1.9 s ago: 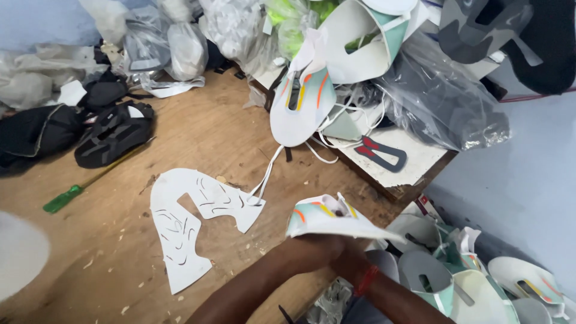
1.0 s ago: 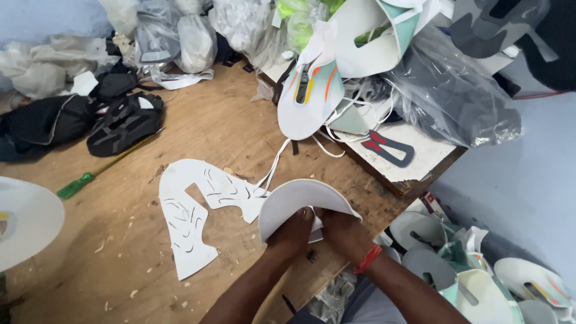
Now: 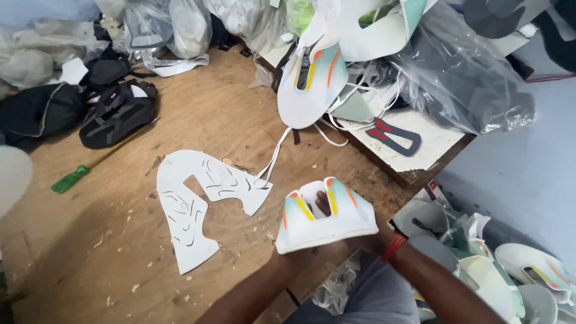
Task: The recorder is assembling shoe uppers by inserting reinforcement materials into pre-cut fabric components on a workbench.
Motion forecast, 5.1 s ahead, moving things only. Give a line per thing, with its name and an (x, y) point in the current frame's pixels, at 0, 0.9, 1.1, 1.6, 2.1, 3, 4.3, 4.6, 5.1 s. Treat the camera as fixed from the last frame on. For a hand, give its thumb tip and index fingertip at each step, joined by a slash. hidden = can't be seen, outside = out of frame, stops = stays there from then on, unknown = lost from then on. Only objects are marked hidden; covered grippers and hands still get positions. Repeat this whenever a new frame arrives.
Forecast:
white and mint shoe upper with orange and yellow stripes: (324, 218) (335, 212) (330, 214) (279, 214) (287, 215) (293, 218) (296, 224) (315, 212) (326, 210)
left hand: (317, 209)/(323, 208) (328, 220)/(330, 197) (315, 217)/(319, 197) (296, 214)/(301, 195) (310, 220)/(308, 196) (301, 223)/(309, 203) (330, 250)/(330, 226) (313, 229)/(299, 205) (313, 255)/(307, 208)
right hand: (330, 224)/(317, 203) (337, 225)/(329, 207) (317, 245)/(309, 223) (313, 228)/(306, 208) (319, 224)/(311, 206) (318, 244)/(312, 221) (335, 213)/(314, 192) (316, 257)/(313, 257) (311, 222)/(305, 211)

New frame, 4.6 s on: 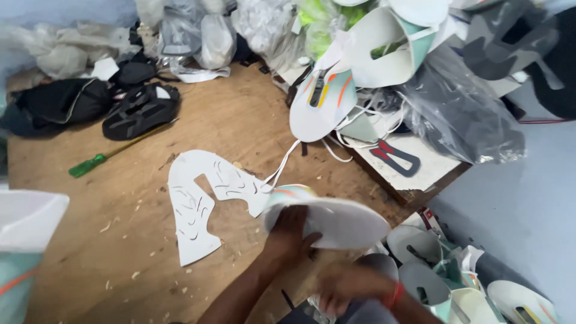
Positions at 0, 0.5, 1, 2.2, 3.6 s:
white and mint shoe upper with orange and yellow stripes: (320, 216) (330, 215) (333, 215) (333, 220) (375, 210)
left hand: (316, 232)/(304, 208) (314, 257)/(311, 212) (294, 221)/(310, 206) (319, 262)/(318, 223) (320, 218)/(323, 192)
right hand: (317, 259)/(315, 259) (314, 226)/(309, 215) (307, 221)/(309, 210) (311, 246)/(301, 240) (292, 285)/(292, 270)

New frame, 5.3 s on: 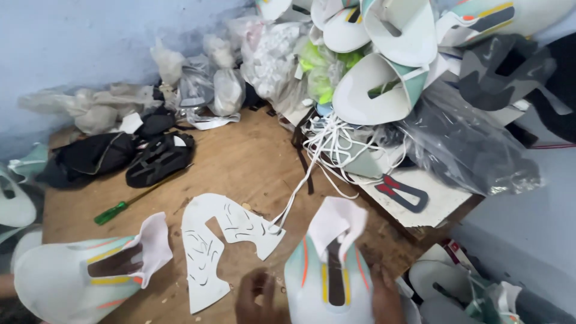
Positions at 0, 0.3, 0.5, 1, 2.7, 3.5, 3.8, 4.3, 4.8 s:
white and mint shoe upper with orange and yellow stripes: (329, 268) (340, 271) (332, 264) (316, 275) (332, 291) (330, 292) (326, 284) (308, 292) (305, 290)
right hand: (376, 268)/(368, 264) (385, 275)/(376, 264) (379, 280)/(383, 260) outside (356, 273)/(354, 277) (349, 274)/(344, 261) (379, 264)/(374, 244) (394, 283)/(388, 272) (365, 307)/(362, 271)

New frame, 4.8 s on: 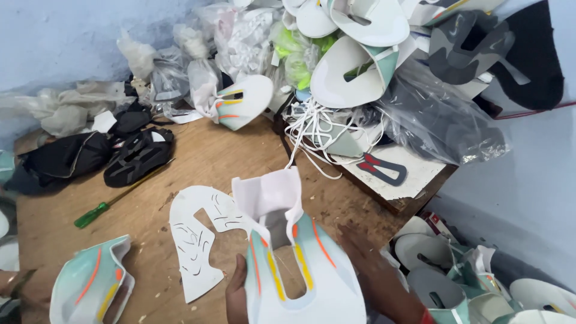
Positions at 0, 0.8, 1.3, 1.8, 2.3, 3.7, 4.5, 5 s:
white and mint shoe upper with orange and yellow stripes: (290, 257) (288, 226) (290, 224) (309, 215) (310, 211) (316, 207) (332, 207) (316, 202)
left hand: (241, 256)/(267, 242) (306, 241)/(313, 225) (309, 223)/(312, 222) (314, 221)/(317, 209) (311, 221)/(313, 211) (308, 239)/(306, 229) (328, 241)/(325, 216) (338, 244)/(330, 221)
right hand: (347, 266)/(342, 234) (328, 221)/(330, 221) (310, 253)/(314, 244) (325, 240)/(321, 232) (331, 257)/(318, 240) (318, 234)/(323, 220) (333, 224)/(337, 212) (306, 224)/(303, 219)

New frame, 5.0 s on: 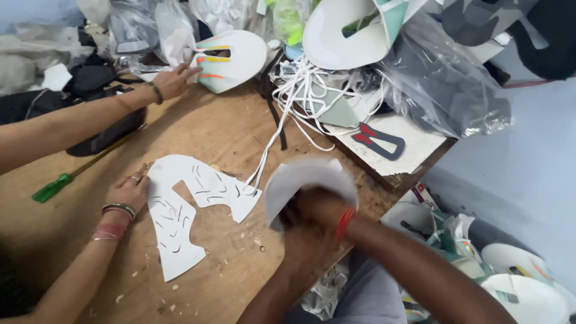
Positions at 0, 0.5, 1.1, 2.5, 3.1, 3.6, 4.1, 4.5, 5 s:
white and mint shoe upper with orange and yellow stripes: (311, 187) (330, 174) (324, 194) (294, 196) (302, 200) (305, 205) (313, 235) (318, 223) (326, 211)
left hand: (332, 232)/(325, 208) (325, 227)/(318, 201) (328, 229)/(322, 207) (298, 217)/(304, 209) (302, 229)/(304, 219) (305, 218)/(306, 210) (305, 233)/(307, 218) (326, 220)/(331, 209) (324, 233)/(323, 211)
right hand: (300, 210)/(296, 204) (316, 193)/(313, 187) (322, 211)/(314, 205) (319, 234)/(313, 211) (320, 230)/(308, 212) (322, 231)/(311, 212) (326, 241)/(310, 220) (318, 217)/(314, 199) (335, 224)/(329, 212)

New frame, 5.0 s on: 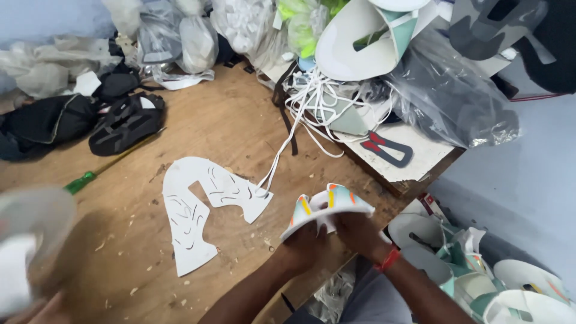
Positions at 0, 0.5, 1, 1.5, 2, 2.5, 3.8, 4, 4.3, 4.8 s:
white and mint shoe upper with orange and yellow stripes: (326, 207) (278, 216) (276, 224) (278, 218) (286, 216) (284, 216) (285, 228) (284, 229) (311, 213) (325, 214)
left hand: (323, 228)/(322, 207) (312, 229)/(315, 214) (301, 227)/(305, 219) (300, 214)/(303, 202) (298, 208)/(300, 196) (293, 215)/(297, 202) (317, 266)/(318, 238) (324, 257)/(324, 232) (309, 229)/(293, 199) (311, 250)/(307, 207)
right hand: (336, 221)/(330, 209) (300, 242)/(294, 214) (303, 230)/(294, 216) (313, 226)/(301, 209) (317, 223)/(310, 209) (313, 236)/(303, 215) (316, 236)/(313, 218) (313, 207)/(311, 189) (320, 271)/(320, 274) (312, 221)/(304, 207)

